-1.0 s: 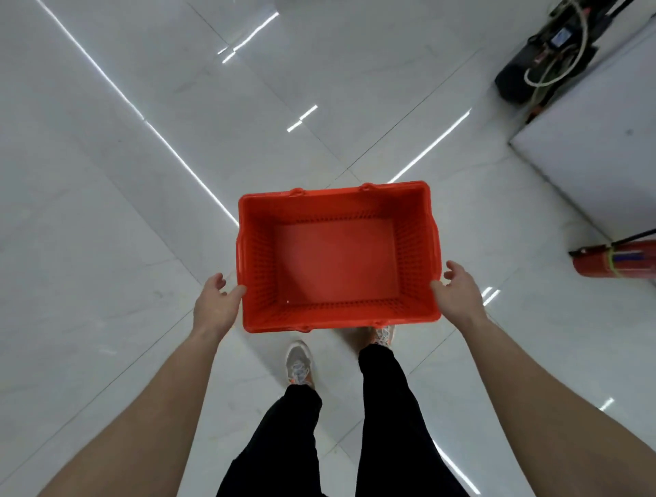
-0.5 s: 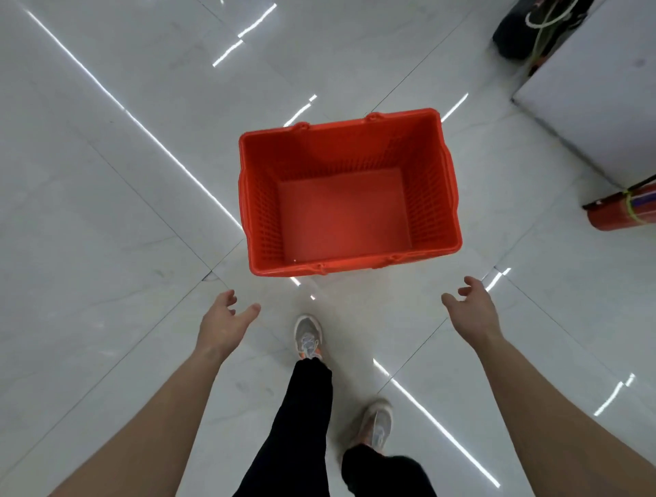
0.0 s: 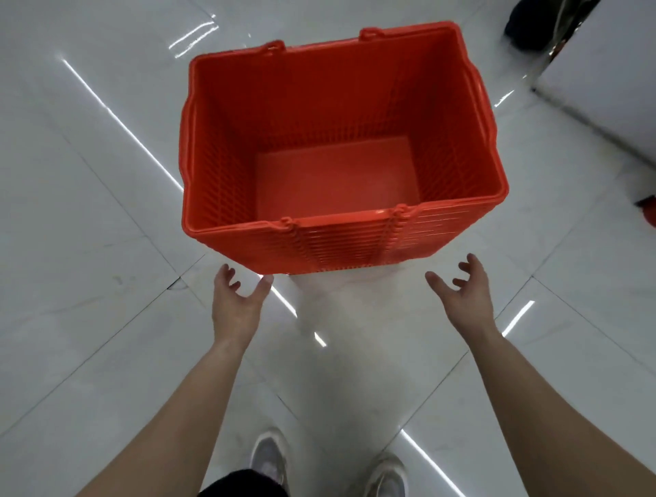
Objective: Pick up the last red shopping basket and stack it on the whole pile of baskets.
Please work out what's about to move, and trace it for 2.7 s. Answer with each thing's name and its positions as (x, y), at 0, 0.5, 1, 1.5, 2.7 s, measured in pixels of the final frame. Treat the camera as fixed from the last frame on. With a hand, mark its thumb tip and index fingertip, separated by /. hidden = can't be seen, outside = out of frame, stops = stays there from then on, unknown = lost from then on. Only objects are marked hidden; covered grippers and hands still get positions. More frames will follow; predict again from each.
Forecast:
stack of red shopping baskets: (341, 164) (345, 175) (452, 176) (615, 161) outside
left hand: (271, 272)/(227, 262) (270, 254)/(235, 236) (368, 227)/(330, 199) (521, 179)/(482, 147) (624, 61)/(580, 41)
right hand: (428, 271)/(470, 254) (416, 239)/(458, 213) (506, 256)/(564, 245) (644, 249)/outside outside

